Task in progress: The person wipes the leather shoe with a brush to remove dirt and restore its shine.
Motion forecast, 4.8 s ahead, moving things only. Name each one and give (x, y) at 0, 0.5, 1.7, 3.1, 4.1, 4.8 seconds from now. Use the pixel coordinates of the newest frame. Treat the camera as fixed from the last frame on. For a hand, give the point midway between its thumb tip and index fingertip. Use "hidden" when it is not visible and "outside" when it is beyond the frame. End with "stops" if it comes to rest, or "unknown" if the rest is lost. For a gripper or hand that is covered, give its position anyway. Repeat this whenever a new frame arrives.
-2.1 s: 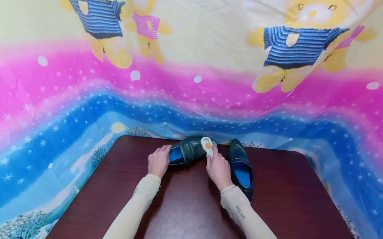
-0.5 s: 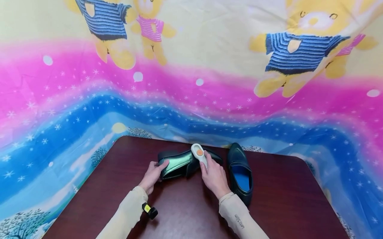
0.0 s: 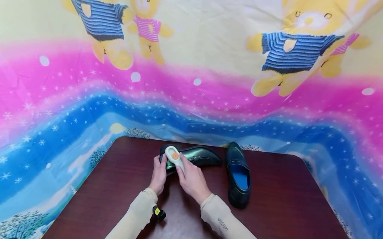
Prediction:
white shoe brush: (178, 161) (200, 155) (201, 157) (192, 160) (197, 157) (211, 155)
right hand: (180, 160) (200, 154) (202, 157) (193, 160) (200, 156) (212, 155)

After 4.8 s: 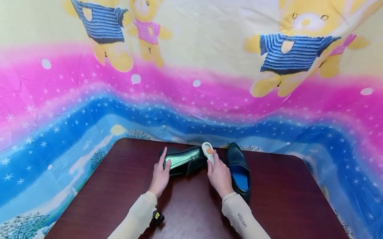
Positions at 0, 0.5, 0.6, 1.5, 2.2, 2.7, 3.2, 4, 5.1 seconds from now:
white shoe brush: (211, 155) (198, 156) (206, 155) (200, 152) (205, 152) (200, 152) (216, 152) stops
left hand: (170, 154) (174, 161) (172, 160) (168, 165) (167, 166) (166, 164) (167, 165) (167, 167) (166, 163)
right hand: (212, 156) (200, 156) (208, 156) (202, 152) (207, 151) (203, 151) (217, 152) stops

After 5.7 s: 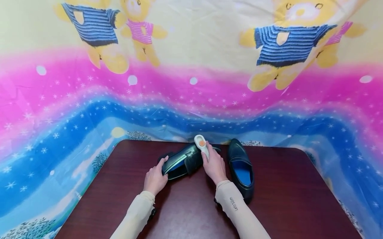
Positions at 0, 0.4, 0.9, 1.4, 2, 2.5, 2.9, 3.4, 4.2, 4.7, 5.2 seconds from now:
white shoe brush: (204, 149) (222, 150) (208, 150) (221, 152) (215, 150) (221, 151) (220, 143) (250, 138) (277, 148) (276, 155) (272, 160)
right hand: (207, 147) (223, 150) (212, 150) (223, 152) (217, 150) (223, 152) (223, 142) (252, 136) (283, 149) (283, 160) (276, 164)

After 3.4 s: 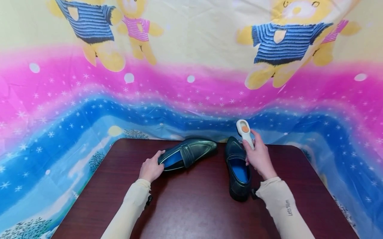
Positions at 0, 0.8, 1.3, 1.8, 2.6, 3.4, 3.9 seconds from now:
white shoe brush: (247, 136) (274, 146) (273, 152) (269, 157) (267, 159) (269, 164) (269, 164)
right hand: (249, 134) (279, 147) (279, 158) (273, 162) (272, 165) (243, 145) (195, 164)

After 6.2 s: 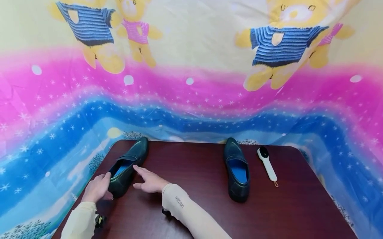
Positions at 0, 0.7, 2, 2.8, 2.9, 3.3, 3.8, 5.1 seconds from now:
dark green leather loafer: (237, 169) (237, 169) (236, 167) (226, 168) (225, 168) (222, 167) (219, 168) (212, 159)
white shoe brush: (267, 164) (267, 164) (267, 163) (267, 162) (267, 161) (267, 161) (269, 159) (203, 164)
left hand: (109, 174) (167, 163) (242, 188) (216, 175) (213, 174) (209, 175) (203, 170) (194, 166)
right hand: (134, 176) (198, 146) (271, 166) (271, 166) (271, 166) (271, 166) (274, 165) (206, 169)

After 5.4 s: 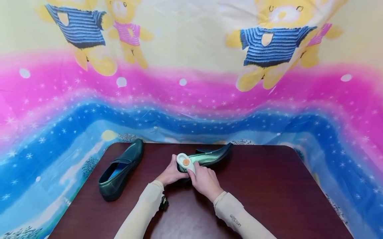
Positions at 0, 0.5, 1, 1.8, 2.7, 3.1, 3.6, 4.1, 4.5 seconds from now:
dark green leather loafer: (204, 159) (203, 161) (204, 160) (203, 161) (203, 160) (205, 161) (204, 162) (199, 164) (197, 164)
white shoe brush: (189, 167) (212, 160) (192, 171) (207, 167) (221, 162) (204, 163) (235, 155) (210, 166) (219, 162)
left hand: (188, 167) (190, 167) (189, 169) (189, 169) (189, 164) (189, 163) (189, 163) (183, 164) (180, 164)
right hand: (193, 171) (215, 165) (197, 176) (211, 173) (223, 168) (209, 168) (237, 161) (214, 172) (222, 168)

